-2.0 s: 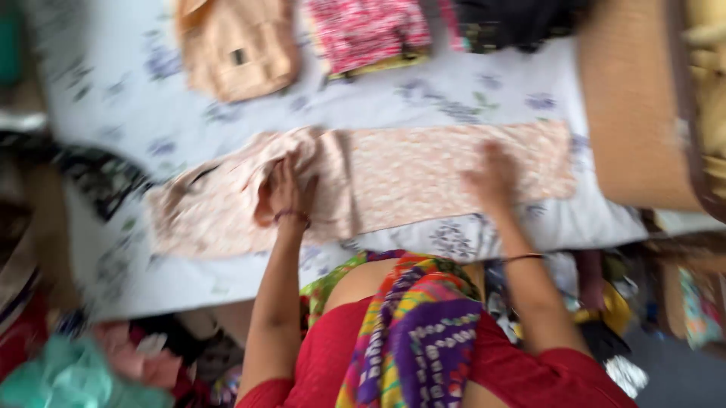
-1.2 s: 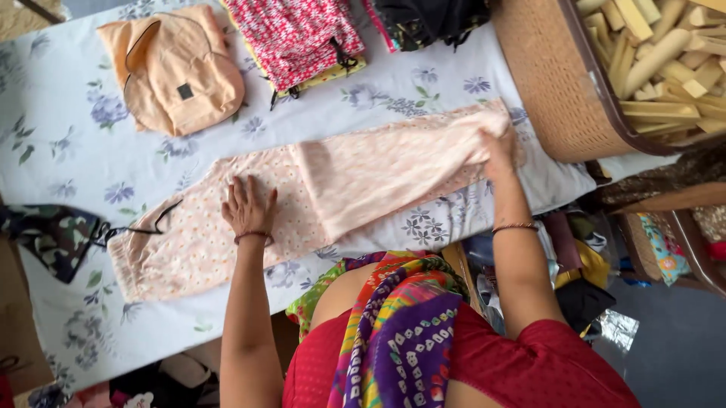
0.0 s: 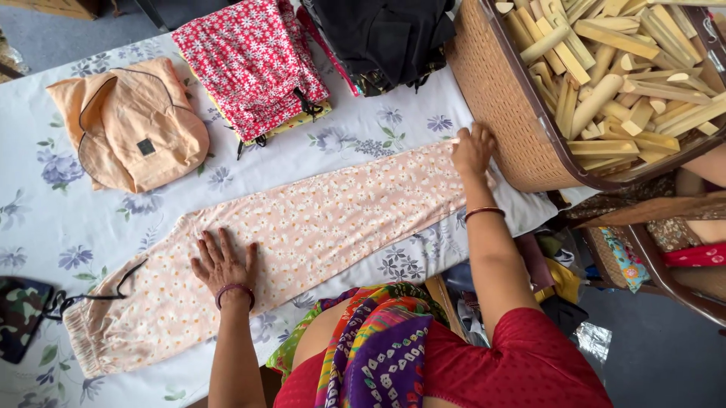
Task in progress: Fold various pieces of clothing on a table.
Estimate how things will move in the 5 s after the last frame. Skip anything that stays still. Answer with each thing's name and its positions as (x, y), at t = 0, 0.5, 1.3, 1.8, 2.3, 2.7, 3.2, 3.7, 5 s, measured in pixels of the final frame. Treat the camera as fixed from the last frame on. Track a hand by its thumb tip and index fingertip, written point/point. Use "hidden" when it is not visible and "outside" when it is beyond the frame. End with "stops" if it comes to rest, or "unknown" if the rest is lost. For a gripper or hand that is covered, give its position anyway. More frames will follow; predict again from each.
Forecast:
pale pink floral pants: (289, 238) (292, 237) (296, 243) (268, 258) (246, 272) (238, 273) (236, 266) (255, 249) (257, 251)
left hand: (254, 245)/(219, 229) (257, 243)/(222, 226) (343, 272)/(339, 269) (303, 235)/(317, 233) (242, 274)/(213, 244) (220, 301)/(187, 274) (189, 299)/(152, 291) (224, 281)/(183, 263) (228, 284)/(210, 264)
right hand: (451, 147)/(459, 132) (425, 217)/(434, 195) (491, 185)/(498, 184) (393, 195)/(407, 174) (346, 253)/(344, 243) (335, 240)/(341, 226) (334, 210)/(346, 209) (354, 205)/(365, 201) (353, 238)/(341, 234)

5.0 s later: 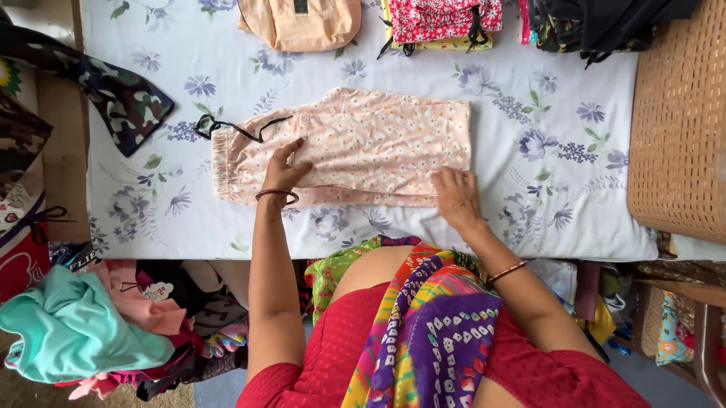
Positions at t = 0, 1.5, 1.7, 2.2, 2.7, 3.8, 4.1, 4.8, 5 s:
pale pink floral pants: (349, 151) (344, 146) (353, 147) (260, 147) (257, 147) (262, 157) (256, 151) stops
left hand: (311, 165)/(303, 139) (318, 156)/(293, 124) (302, 147)/(278, 121) (176, 120)/(188, 124) (228, 140)/(205, 105) (328, 110)/(321, 84) (318, 115)/(313, 80) (216, 160)/(195, 128) (213, 158)/(187, 130)
right hand: (442, 186)/(435, 176) (447, 160)/(471, 142) (442, 156)/(458, 145) (210, 173)/(206, 135) (296, 208)/(301, 175) (307, 209)/(317, 188) (307, 203)/(315, 196) (271, 193)/(268, 157) (275, 198)/(275, 163)

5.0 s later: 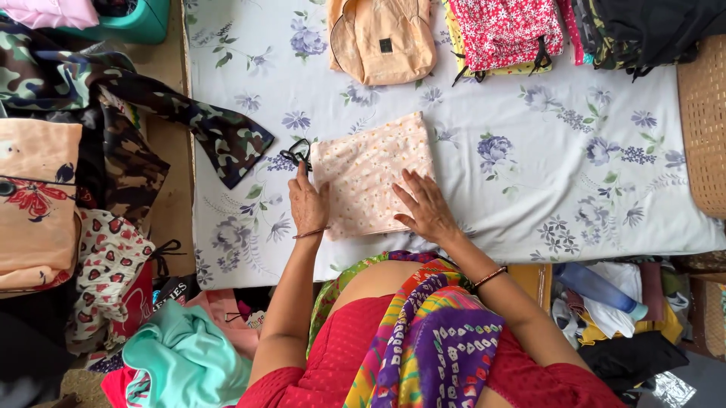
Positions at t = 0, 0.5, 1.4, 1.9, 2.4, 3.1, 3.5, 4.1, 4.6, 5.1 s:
pale pink floral pants: (374, 176) (369, 149) (408, 167) (407, 172) (498, 86) outside (507, 5) stops
green and tan camouflage pants: hidden hidden hidden hidden hidden hidden hidden outside outside (185, 227)
left hand: (325, 186)/(302, 162) (362, 135)/(361, 126) (385, 189)/(340, 169) (389, 196)/(350, 164) (471, 114)/(463, 61) (504, 37)/(479, 5) (435, 161)/(423, 132) (175, 209)/(159, 213) (22, 176)/outside (364, 276)/(375, 226)
right hand: (393, 219)/(392, 187) (415, 163)/(396, 156) (448, 175)/(474, 162) (434, 177)/(461, 134) (530, 97)/(548, 52) (571, 9)/outside (522, 118)/(536, 96) (504, 138)/(514, 120) (486, 166)/(495, 152) (481, 183)/(489, 168)

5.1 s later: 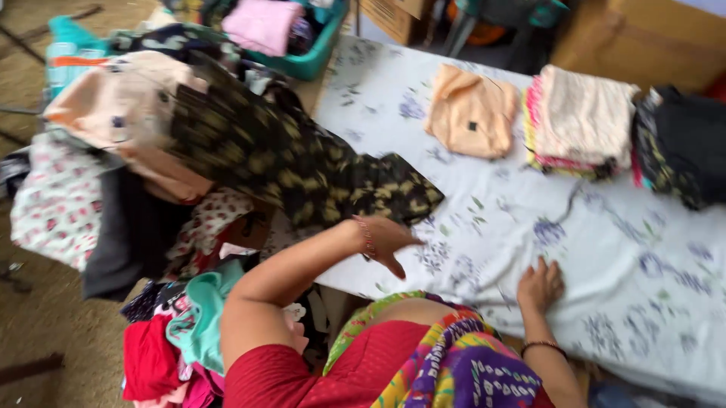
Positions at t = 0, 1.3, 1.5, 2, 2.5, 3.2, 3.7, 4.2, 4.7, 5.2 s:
green and tan camouflage pants: (289, 153) (445, 227) (490, 235) (461, 237) (489, 240) (529, 245) (537, 267) (538, 244) (542, 244) (531, 241)
left hand: (398, 281)/(424, 242) (447, 216)/(434, 195) (434, 190)/(434, 167) (340, 193)/(311, 181) (350, 201)/(326, 184) (379, 189)/(353, 172) (381, 204)/(350, 188) (358, 198)/(354, 188) (368, 178)/(367, 168) (380, 176)/(358, 165)
right hand: (529, 267)/(541, 256) (417, 236)/(411, 233) (567, 232)/(547, 233) (610, 325)/(630, 331) (614, 299)/(610, 294) (694, 291)/(699, 286) (657, 289)/(680, 283) (599, 270)/(600, 267) (591, 274)/(592, 260) (592, 273)/(589, 254)

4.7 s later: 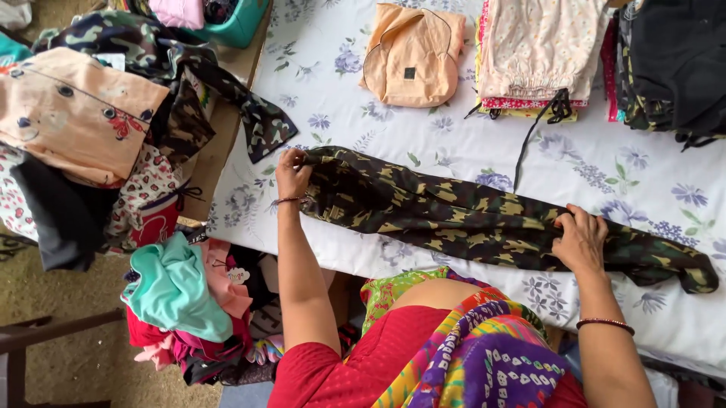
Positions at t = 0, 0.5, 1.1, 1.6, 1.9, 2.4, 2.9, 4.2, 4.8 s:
green and tan camouflage pants: (476, 218) (472, 214) (457, 214) (386, 212) (371, 247) (434, 222) (434, 223) (466, 168) (465, 188)
left hand: (309, 168)/(308, 158) (333, 162)/(312, 153) (329, 182)/(324, 176) (238, 158)/(238, 158) unknown
right hand: (558, 241)/(558, 225) (557, 239)/(552, 220) (562, 240)/(561, 233) (586, 254)/(585, 253) (659, 246)/(656, 246) (604, 258)/(617, 249) (639, 276)/(650, 260) (690, 242)/(723, 246) (682, 232)/(705, 232)

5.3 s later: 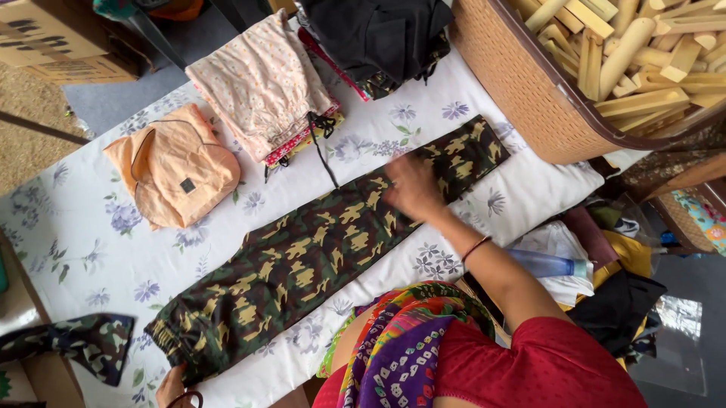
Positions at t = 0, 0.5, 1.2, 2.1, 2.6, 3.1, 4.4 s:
left hand: (181, 360)/(185, 360) (207, 321)/(192, 315) (317, 242)/(285, 206) (302, 293)/(279, 265) unknown
right hand: (399, 183)/(401, 155) (400, 184)/(411, 150) (386, 211)/(385, 178) (447, 175)/(456, 163) (375, 242)/(378, 226) (305, 322)/(292, 305) (364, 271)/(355, 245)

